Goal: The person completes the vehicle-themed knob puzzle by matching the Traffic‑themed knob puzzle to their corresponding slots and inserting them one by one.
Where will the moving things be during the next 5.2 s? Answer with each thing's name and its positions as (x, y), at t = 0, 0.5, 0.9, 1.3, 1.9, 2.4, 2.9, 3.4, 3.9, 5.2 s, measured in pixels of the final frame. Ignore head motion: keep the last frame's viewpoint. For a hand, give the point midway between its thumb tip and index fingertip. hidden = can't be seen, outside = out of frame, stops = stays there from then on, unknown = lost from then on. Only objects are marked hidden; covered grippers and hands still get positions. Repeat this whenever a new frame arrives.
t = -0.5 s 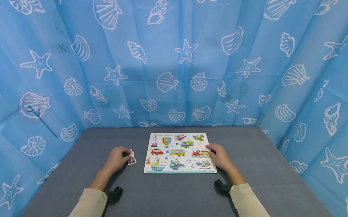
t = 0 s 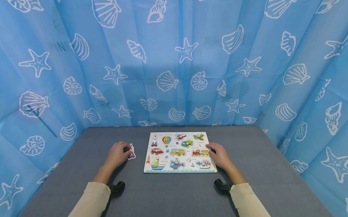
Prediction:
white and purple rocket puzzle piece: (131, 153) (138, 143) (145, 139) (152, 138) (154, 139) stops
left hand: (134, 151) (141, 142) (148, 138) (154, 136) (158, 138) (159, 140) (159, 140) (153, 142) (140, 146) (124, 159)

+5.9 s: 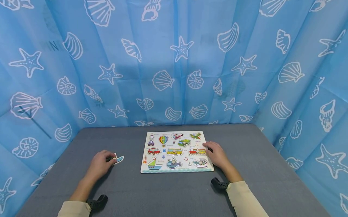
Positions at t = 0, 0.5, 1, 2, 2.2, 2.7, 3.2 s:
green and blue sailboat puzzle piece: (116, 159) (120, 159) (131, 161) (153, 165) (153, 165) (155, 165) hidden
left hand: (119, 160) (123, 159) (134, 161) (153, 165) (154, 165) (157, 165) unknown

